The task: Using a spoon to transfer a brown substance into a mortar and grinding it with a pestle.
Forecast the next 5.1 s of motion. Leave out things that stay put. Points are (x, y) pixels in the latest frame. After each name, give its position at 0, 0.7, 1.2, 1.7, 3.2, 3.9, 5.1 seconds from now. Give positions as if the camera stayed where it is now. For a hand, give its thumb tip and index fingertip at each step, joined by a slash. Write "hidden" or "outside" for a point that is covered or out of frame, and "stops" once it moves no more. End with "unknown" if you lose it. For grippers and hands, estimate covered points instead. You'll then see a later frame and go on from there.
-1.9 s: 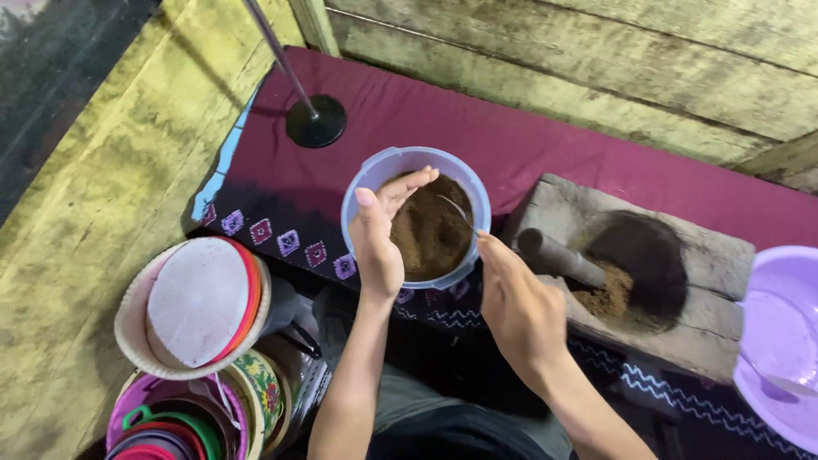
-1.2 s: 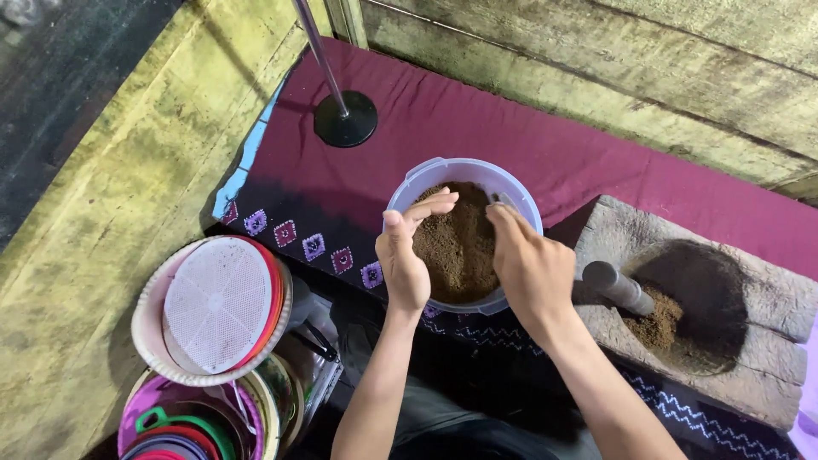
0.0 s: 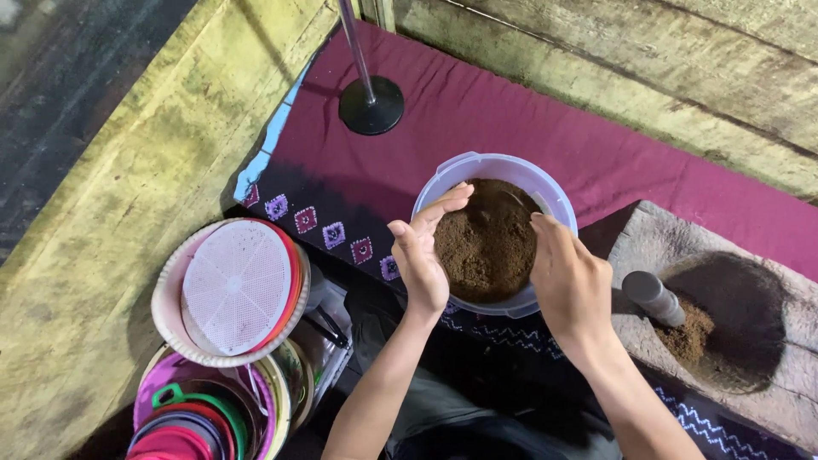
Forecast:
metal spoon: (524, 208) (508, 263) (528, 265) (536, 274) (572, 253) (682, 278) (796, 348)
left hand: (388, 225)/(470, 200) (393, 225)/(471, 200) (396, 225)/(471, 200) (380, 228)/(452, 190) (419, 201)/(482, 172) (516, 207)/(590, 171) (709, 271)/(788, 244)
right hand: (541, 233)/(530, 219) (534, 263)/(521, 253) (560, 270)/(556, 268) (573, 286)/(568, 283) (625, 260)/(619, 263) (766, 295)/(755, 294) (817, 371)/outside

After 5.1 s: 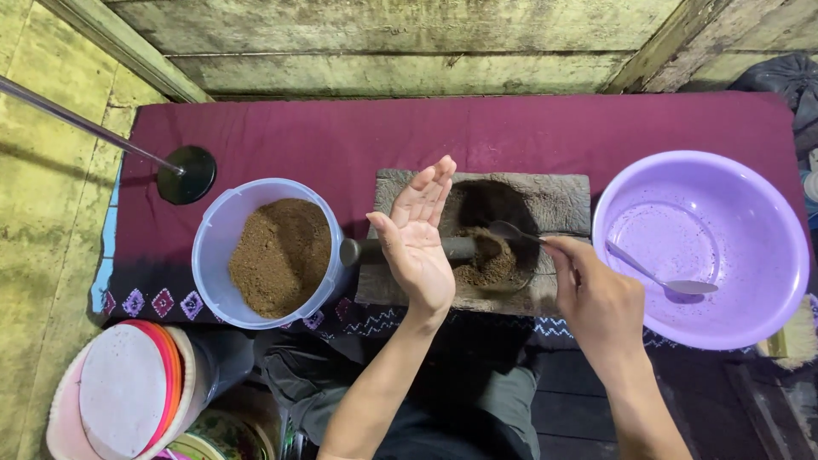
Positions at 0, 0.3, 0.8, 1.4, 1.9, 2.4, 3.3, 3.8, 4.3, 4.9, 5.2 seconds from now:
metal spoon: (530, 238) (516, 247) (499, 255) (494, 242) (519, 241) (518, 248) (525, 247) (523, 228) (517, 239) (514, 236) (502, 230)
dark grey pestle: (406, 250) (406, 250) (406, 250) (406, 250) (413, 251) (414, 252) (431, 285) (442, 288) (442, 271) (454, 291) (454, 286)
left hand: (368, 219)/(431, 168) (378, 215)/(448, 171) (483, 233)/(505, 213) (461, 255)/(479, 232) (378, 224)/(350, 205) (364, 223)/(381, 250) (436, 281)/(411, 318) (467, 286)/(444, 320) (471, 279)/(434, 311) (483, 302)/(466, 333) (489, 289)/(459, 327)
right hand: (552, 250)/(550, 241) (543, 262)/(532, 252) (524, 256)/(516, 247) (510, 241)/(501, 232) (543, 237)/(533, 225) (538, 242)/(528, 233) (549, 245)/(544, 234) (547, 233)/(531, 227) (538, 236)/(522, 229) (534, 245)/(526, 232) (513, 230)/(498, 223)

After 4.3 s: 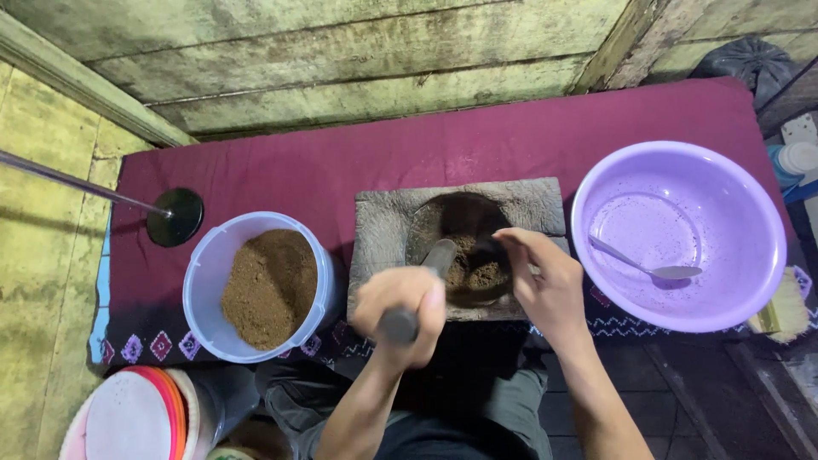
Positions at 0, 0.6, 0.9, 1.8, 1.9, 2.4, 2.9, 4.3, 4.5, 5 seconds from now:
metal spoon: (495, 241) (490, 239) (478, 235) (493, 234) (492, 233) (493, 231) (510, 219) (509, 221) (507, 221) (508, 228)
dark grey pestle: (423, 280) (437, 297) (436, 294) (439, 300) (439, 295) (427, 279) (423, 248) (422, 296) (439, 286) (440, 298)
left hand: (446, 286)/(416, 320) (460, 306)/(447, 338) (464, 293)/(440, 333) (466, 301)/(442, 335) (461, 290)/(441, 327) (443, 273)/(427, 305) (423, 213)/(418, 256) (411, 307)/(399, 336) (445, 276)/(429, 309) (466, 297)/(448, 327)
right hand: (514, 237)/(498, 232) (511, 246)/(501, 235) (489, 233)/(473, 228) (507, 226)/(495, 233) (505, 225)/(496, 232) (506, 222)/(496, 228) (525, 213)/(512, 216) (526, 217)/(514, 213) (524, 218)/(513, 213) (521, 222)/(510, 218)

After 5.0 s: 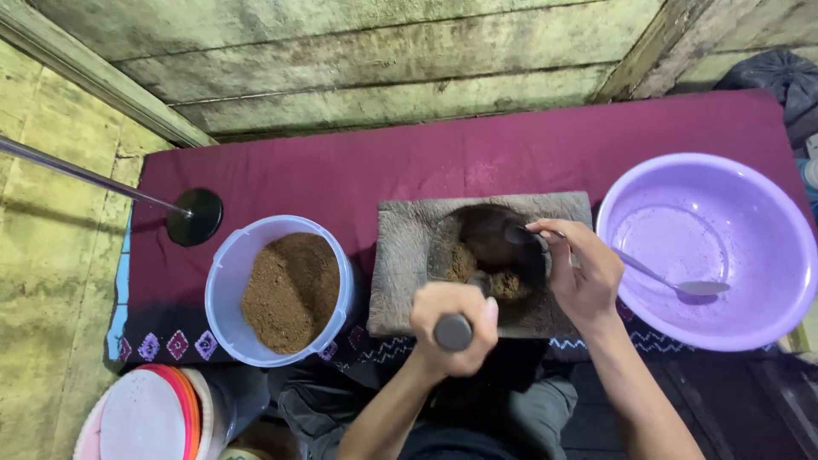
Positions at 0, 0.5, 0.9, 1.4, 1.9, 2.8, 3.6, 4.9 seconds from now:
metal spoon: (534, 234) (520, 227) (491, 239) (491, 249) (512, 239) (528, 228) (536, 219) (534, 223)
dark grey pestle: (465, 304) (442, 287) (439, 278) (448, 290) (451, 329) (451, 301) (458, 281) (462, 296)
left hand: (495, 304)/(476, 334) (458, 276)/(440, 314) (452, 282)/(435, 327) (471, 287)/(453, 326) (462, 343)/(438, 375) (471, 321)/(433, 351) (470, 281)/(443, 316) (484, 303)/(465, 337)
right hand: (549, 228)/(537, 223) (534, 221)/(522, 221) (515, 237)/(502, 228) (511, 245)/(497, 235) (527, 235)/(517, 223) (555, 223)/(545, 217) (568, 216)/(563, 210) (565, 224)/(560, 213)

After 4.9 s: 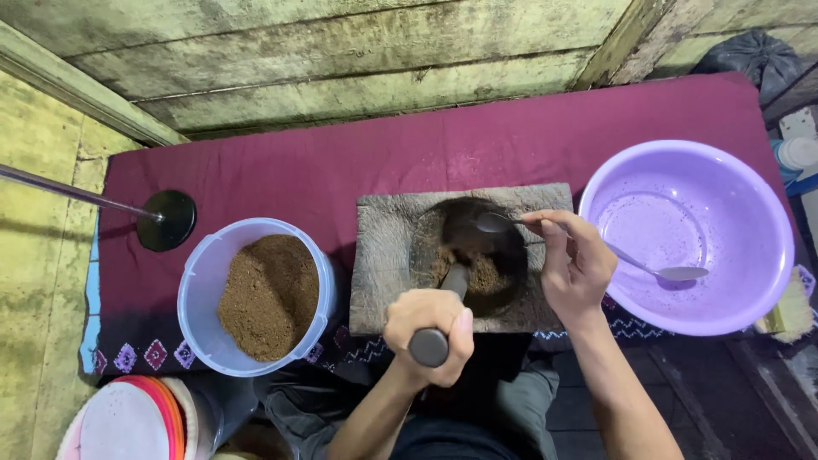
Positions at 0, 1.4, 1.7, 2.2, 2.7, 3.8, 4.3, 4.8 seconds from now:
metal spoon: (518, 222) (523, 220) (520, 216) (487, 239) (511, 228) (519, 222) stops
dark grey pestle: (445, 304) (429, 316) (437, 276) (402, 321) (427, 285) (447, 292) (436, 334) (432, 323)
left hand: (467, 312)/(449, 347) (431, 325)/(406, 356) (455, 267)/(437, 304) (406, 361)/(386, 392) (429, 287)/(419, 310) (478, 301)/(461, 333) (460, 375)/(436, 410) (447, 366)/(429, 397)
right hand: (549, 223)/(543, 212) (554, 223)/(546, 215) (542, 221)/(536, 210) (504, 237)/(493, 226) (528, 225)/(522, 219) (539, 227)/(539, 212) stops

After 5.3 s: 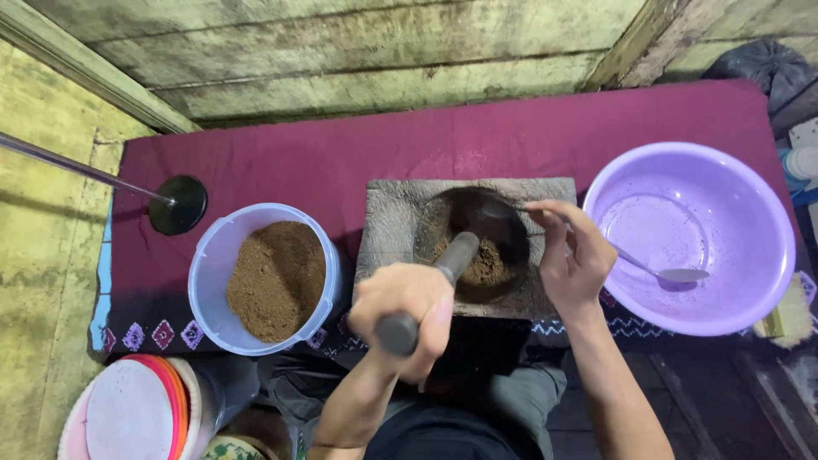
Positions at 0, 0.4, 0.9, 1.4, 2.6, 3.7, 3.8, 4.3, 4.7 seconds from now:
metal spoon: (523, 210) (523, 213) (523, 211) (525, 210) (480, 237) (509, 217) stops
dark grey pestle: (437, 280) (440, 284) (425, 299) (429, 289) (405, 298) (406, 302) (406, 299) (420, 295) (443, 281)
left hand: (450, 301)/(418, 335) (463, 287)/(443, 322) (439, 316)/(419, 350) (453, 299)/(426, 332) (421, 332)/(402, 364) (359, 311)/(359, 321) (405, 334)/(386, 358) (403, 328)/(394, 302) (468, 276)/(455, 308)
right hand: (545, 218)/(545, 206) (550, 216)/(544, 207) (552, 213)/(546, 204) (562, 217)/(561, 204) (494, 240)/(487, 225) (528, 220)/(521, 210) (529, 220)/(522, 210) (532, 226)/(525, 215) (533, 219)/(523, 214)

